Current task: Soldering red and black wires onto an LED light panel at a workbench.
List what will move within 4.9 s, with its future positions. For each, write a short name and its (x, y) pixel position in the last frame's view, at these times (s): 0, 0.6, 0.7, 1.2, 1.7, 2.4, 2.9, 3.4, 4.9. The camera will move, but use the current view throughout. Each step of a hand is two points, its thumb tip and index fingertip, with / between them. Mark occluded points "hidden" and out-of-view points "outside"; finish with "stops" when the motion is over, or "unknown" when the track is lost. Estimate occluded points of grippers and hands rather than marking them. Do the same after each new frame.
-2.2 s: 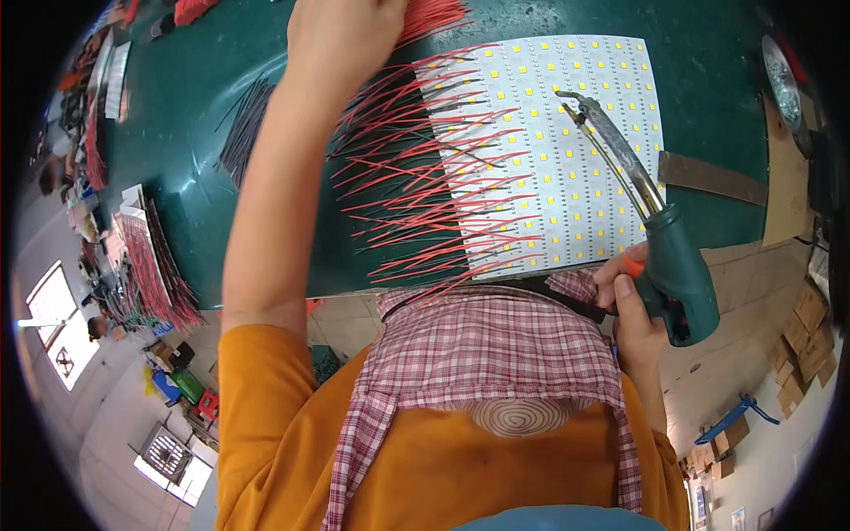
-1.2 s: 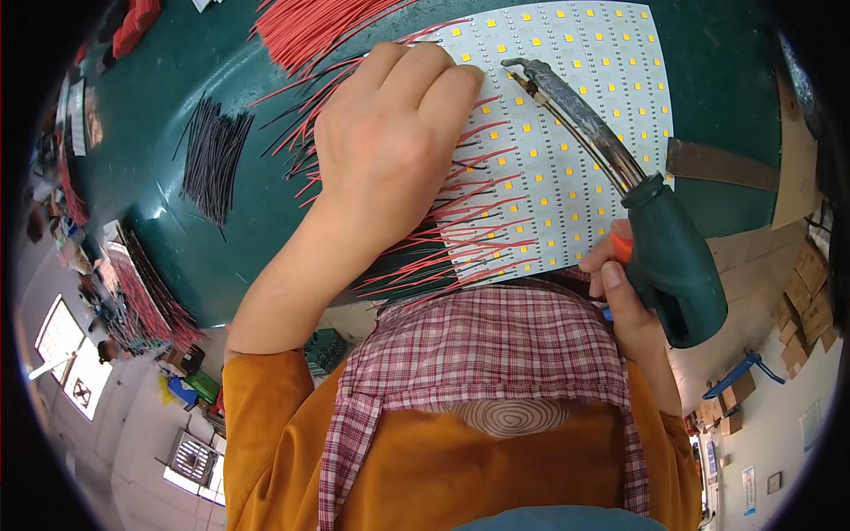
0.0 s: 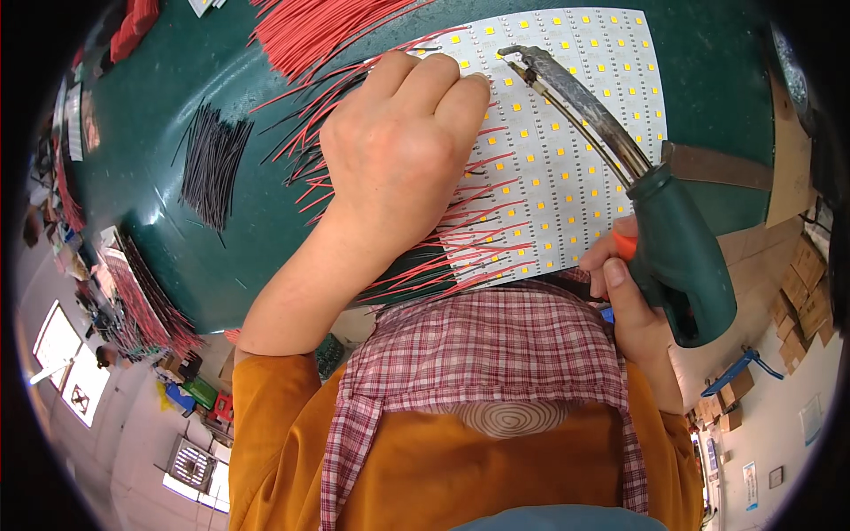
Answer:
green soldering gun: (659, 198) (642, 179) (637, 178) (669, 178) (658, 149) (645, 140) (695, 166) (688, 198) (646, 153)
small bunch of red wires: (319, 84) (310, 88) (310, 88) (310, 88) (308, 86) (315, 87) (349, 61) (357, 22) hidden
small bunch of black wires: hidden hidden hidden hidden hidden hidden hidden (204, 121) (178, 129)
left hand: (456, 110)/(472, 90) (444, 79)/(461, 64) (443, 79)/(460, 65) (444, 78)/(460, 65) (460, 32)/(468, 22) (489, 34)/(491, 31) (463, 32)/(466, 26) (205, 122)/(200, 108) (150, 145)/(151, 144)
right hand: (604, 262)/(610, 220) (593, 252)/(595, 229) (593, 253)/(597, 230) (604, 244)/(603, 222) (609, 222)/(614, 187) (605, 221)/(603, 201) (642, 228)/(651, 188) (633, 249)/(645, 215) (598, 208)/(605, 173)

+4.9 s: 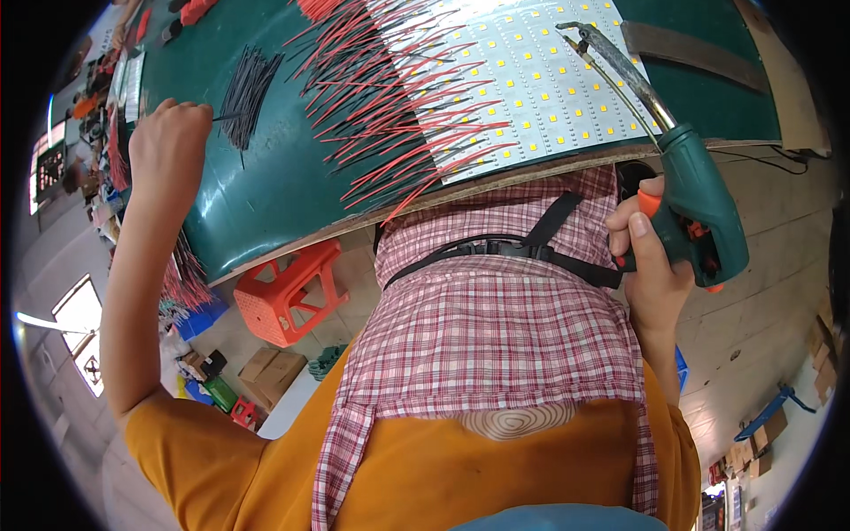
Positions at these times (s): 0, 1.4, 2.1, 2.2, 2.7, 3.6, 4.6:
green soldering gun: (683, 153) (658, 271) (658, 268) (660, 265) (658, 263) (661, 252) (664, 264)
small bunch of black wires: (223, 118) (529, 164) (523, 162) (522, 162) (522, 150) (522, 127) hidden
left hand: (195, 128)/(196, 127) (502, 174)/(511, 154) (499, 171)/(520, 158) (493, 171)/(510, 150) (495, 168)/(508, 148) (483, 142)/(508, 124) (495, 160)/(508, 136)
right hand: (635, 216)/(642, 178) (618, 303)/(615, 300) (615, 302)/(616, 297) (616, 299)/(616, 291) (615, 295)/(615, 291) (616, 288)/(611, 287) (616, 299)/(613, 296)

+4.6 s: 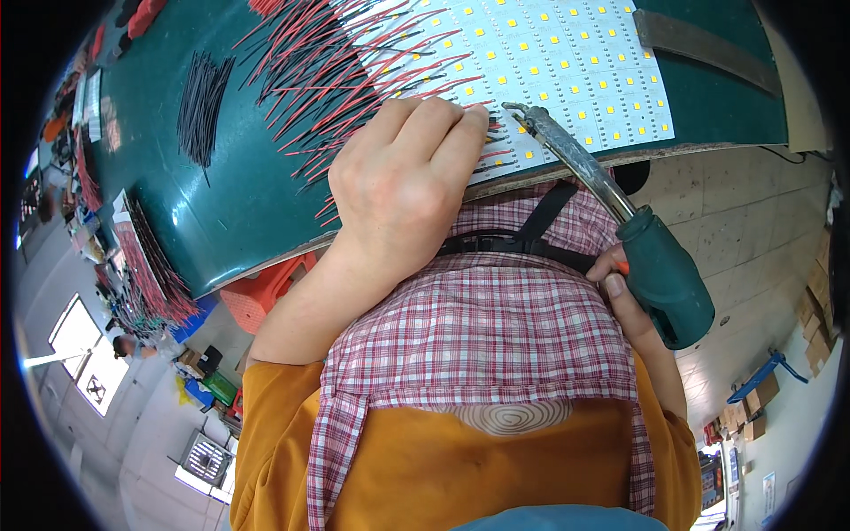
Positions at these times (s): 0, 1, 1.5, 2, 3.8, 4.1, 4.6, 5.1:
green soldering gun: (644, 236) (642, 224) (648, 222) (641, 217) (638, 214) (651, 214) (646, 199) (649, 214)
small bunch of black wires: hidden (488, 101) (489, 105) (485, 90) (486, 87) (478, 78) (465, 62) (485, 72)
left hand: (462, 138)/(474, 113) (446, 116)/(476, 96) (459, 131)/(471, 106) (452, 121)/(470, 91) (453, 114)/(461, 86) (453, 119)/(460, 92) (419, 93)/(443, 64) (451, 106)/(464, 78)
right hand: (596, 272)/(592, 270) (596, 264)/(590, 257) (602, 267)/(596, 259) (594, 258)/(588, 257) (594, 259)/(591, 253) (602, 266)/(596, 245) (600, 253)/(595, 237) (604, 256)/(598, 254)

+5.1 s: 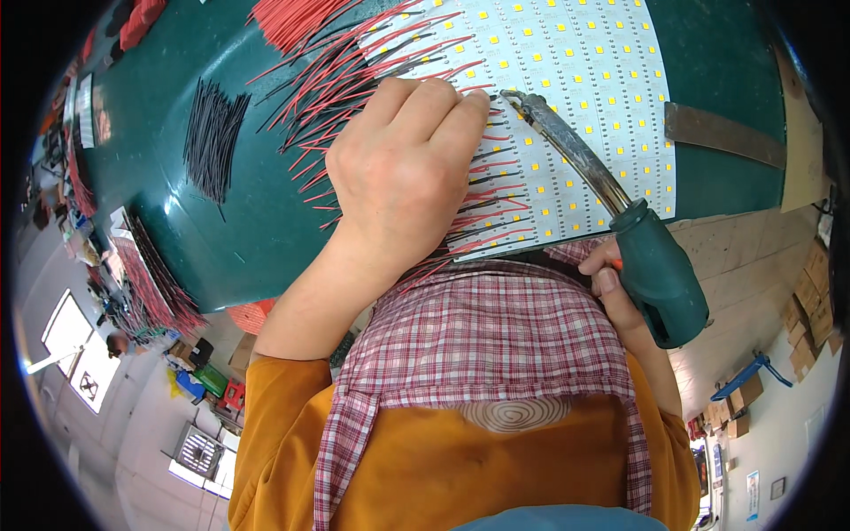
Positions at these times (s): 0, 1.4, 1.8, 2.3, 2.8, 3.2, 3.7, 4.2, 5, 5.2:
green soldering gun: (637, 230) (653, 215) (642, 197) (639, 194) (658, 189) (664, 177) (694, 143) (699, 149) (653, 179) (645, 179)
small bunch of black wires: (493, 97) (486, 77) (482, 66) (482, 66) hidden hidden hidden hidden hidden hidden
single black wire: hidden hidden hidden hidden hidden (386, 48) (531, 225) (584, 211) (487, 50) (489, 51)
left hand: (458, 129)/(472, 102) (459, 117)/(472, 87) (445, 96)/(463, 73) (444, 91)/(466, 75) (340, 102)/(359, 75) (412, 52)/(425, 32) (547, 165)/(578, 129) (559, 223)/(584, 191) (466, 57)/(471, 53) (466, 56)/(471, 52)
right hand: (594, 266)/(588, 264) (596, 264)/(591, 260) (592, 256)/(587, 250) (589, 255)/(586, 250) (608, 250)/(608, 222) (610, 243)/(614, 198) (609, 222)/(626, 159) (598, 223)/(612, 173) (599, 246)/(594, 237) (599, 247)/(593, 236)

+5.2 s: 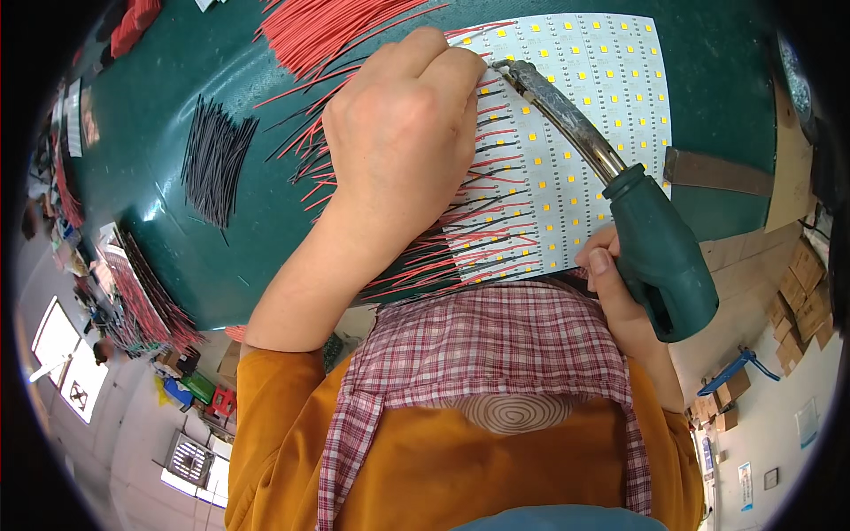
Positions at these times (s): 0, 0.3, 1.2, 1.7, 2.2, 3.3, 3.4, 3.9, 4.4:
green soldering gun: (634, 196) (664, 197) (657, 184) (641, 164) (631, 161) (623, 135) (625, 134) (614, 133) (665, 150)
single black wire: (487, 68) (484, 55) (419, 63) hidden hidden hidden hidden hidden hidden
single black wire: hidden hidden (184, 135) (407, 67) (463, 44) (480, 34) (478, 35) (475, 33) (462, 15)
left hand: (465, 75)/(471, 71) (464, 72)/(467, 70) (177, 140)/(178, 140) (431, 58)/(432, 51) (464, 50)/(459, 43) (462, 38)/(452, 43) (458, 39)/(448, 47) (457, 38)/(449, 39) (440, 28)/(433, 23)
right hand: (586, 260)/(581, 249) (602, 254)/(609, 222) (603, 244)/(609, 205) (590, 233)/(596, 191) (581, 235)/(585, 213) (586, 214)/(587, 212) (588, 214)/(589, 213) (585, 214)/(586, 200) (612, 219)/(626, 181)

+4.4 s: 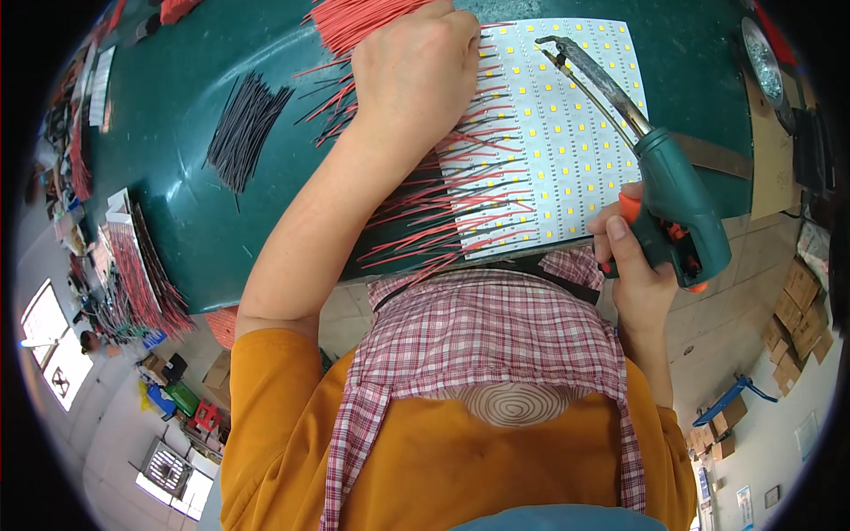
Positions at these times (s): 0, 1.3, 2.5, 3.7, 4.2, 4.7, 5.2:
green soldering gun: (657, 155) (676, 194) (671, 196) (657, 205) (667, 197) (670, 195) (658, 202)
left hand: (463, 47)/(458, 42) outside (504, 166)/(527, 153) outside outside outside outside
right hand: (612, 220)/(624, 187) (624, 236)/(635, 203) (617, 238)/(630, 205) (611, 242)/(624, 211) (614, 237)/(626, 205) (618, 237)/(630, 205) (614, 241)/(624, 212)

